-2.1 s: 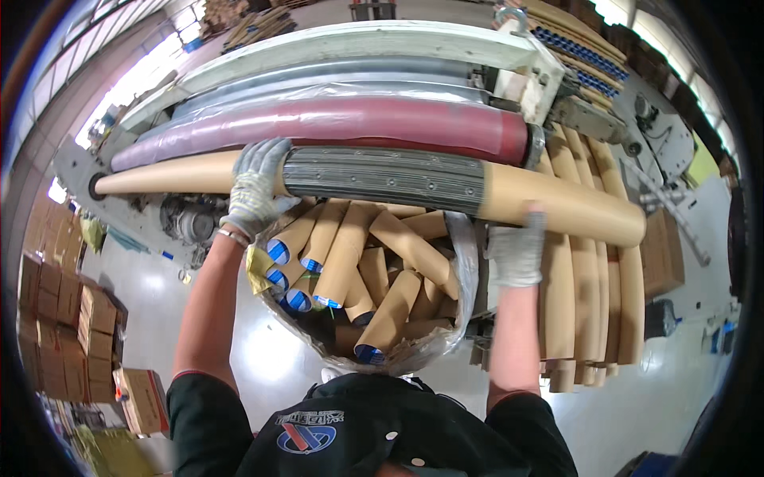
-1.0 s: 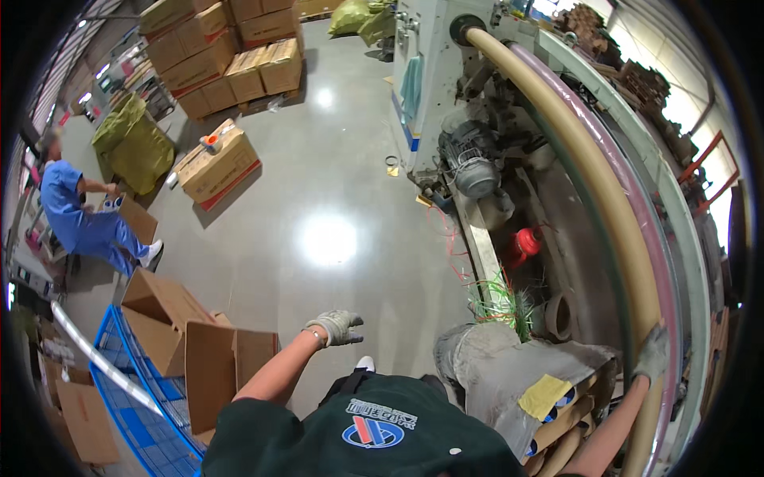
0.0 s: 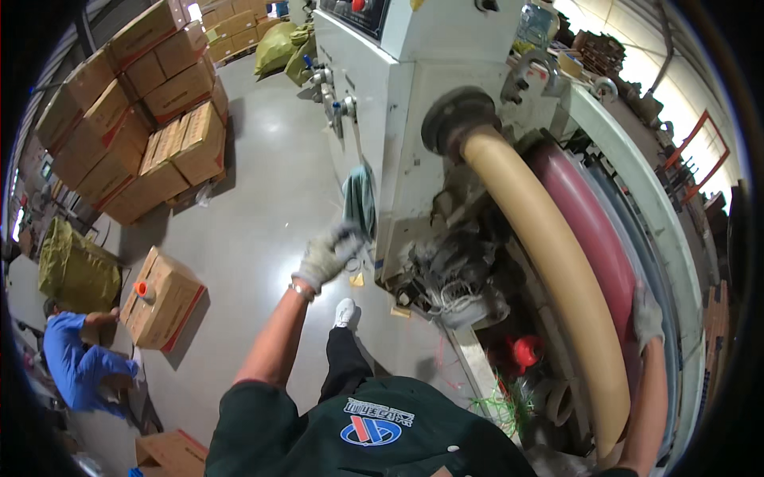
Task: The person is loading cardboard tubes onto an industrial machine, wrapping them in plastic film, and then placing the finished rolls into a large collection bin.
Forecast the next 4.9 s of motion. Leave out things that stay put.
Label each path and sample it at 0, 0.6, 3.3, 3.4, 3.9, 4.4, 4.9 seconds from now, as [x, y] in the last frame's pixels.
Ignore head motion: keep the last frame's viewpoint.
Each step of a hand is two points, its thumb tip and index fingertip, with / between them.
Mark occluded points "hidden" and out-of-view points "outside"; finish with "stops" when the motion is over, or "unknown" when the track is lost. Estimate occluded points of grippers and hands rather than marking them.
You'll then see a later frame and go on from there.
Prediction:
clear plastic film sheet: [633, 268] [647, 336] [647, 362] [646, 362] [645, 295] stops
left hand: [362, 247]/[356, 233] [332, 76]/[342, 88] unknown
right hand: [641, 289]/[646, 289] [655, 327]/[654, 339] [667, 354]/[662, 369] [651, 427]/[651, 431] [390, 405]/[381, 407] [393, 381]/[389, 385] [378, 397]/[374, 401]

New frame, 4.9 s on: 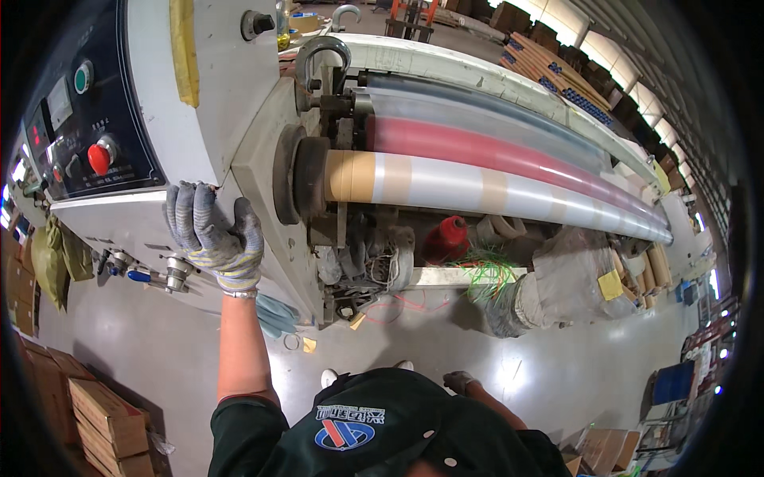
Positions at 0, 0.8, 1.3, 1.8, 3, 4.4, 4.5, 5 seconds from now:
left hand: [235, 201]/[206, 184] [240, 205]/[209, 184] [247, 203]/[218, 183] [248, 199]/[225, 177] [240, 200]/[210, 181] stops
right hand: [442, 377]/[443, 381] [435, 385]/[435, 383] [433, 378]/[433, 379] [438, 376]/[436, 375] [429, 383]/[432, 385] stops

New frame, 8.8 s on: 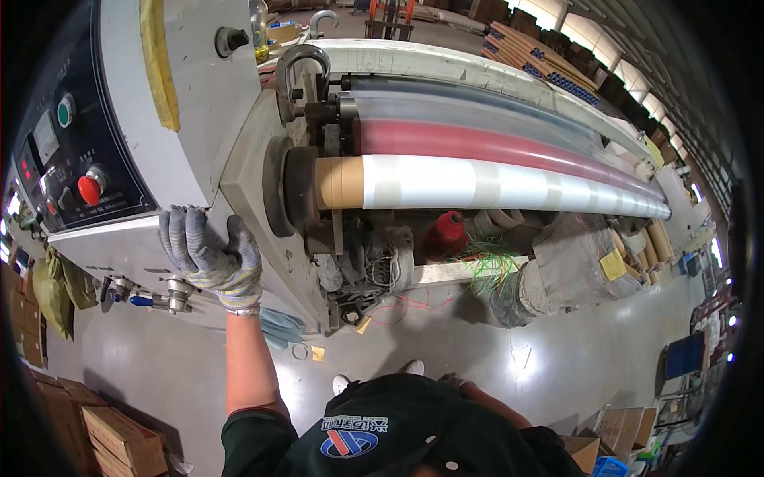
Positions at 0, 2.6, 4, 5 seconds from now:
left hand: [230, 217]/[196, 206] [215, 224]/[182, 215] [212, 222]/[175, 219] [198, 226]/[159, 226]
right hand: [435, 388]/[436, 386] [434, 385]/[437, 383] [444, 374]/[443, 372] [446, 370]/[446, 367]

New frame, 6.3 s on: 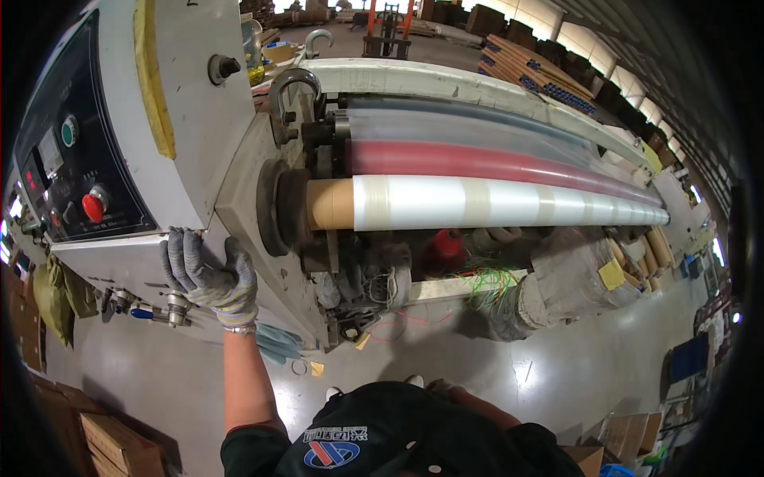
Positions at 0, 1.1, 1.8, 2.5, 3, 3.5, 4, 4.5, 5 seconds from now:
left hand: [224, 242]/[191, 229] [225, 238]/[186, 231] [229, 245]/[193, 230] [133, 308]/[116, 301] [124, 315]/[117, 302] [128, 313]/[116, 300] [127, 314]/[115, 302] [125, 313]/[117, 301] [108, 306]/[102, 294]
right hand: [426, 401]/[426, 395] [432, 397]/[433, 395] [429, 392]/[431, 389] [254, 345]/[255, 337] [153, 333]/[139, 315] [150, 320]/[148, 315] stops

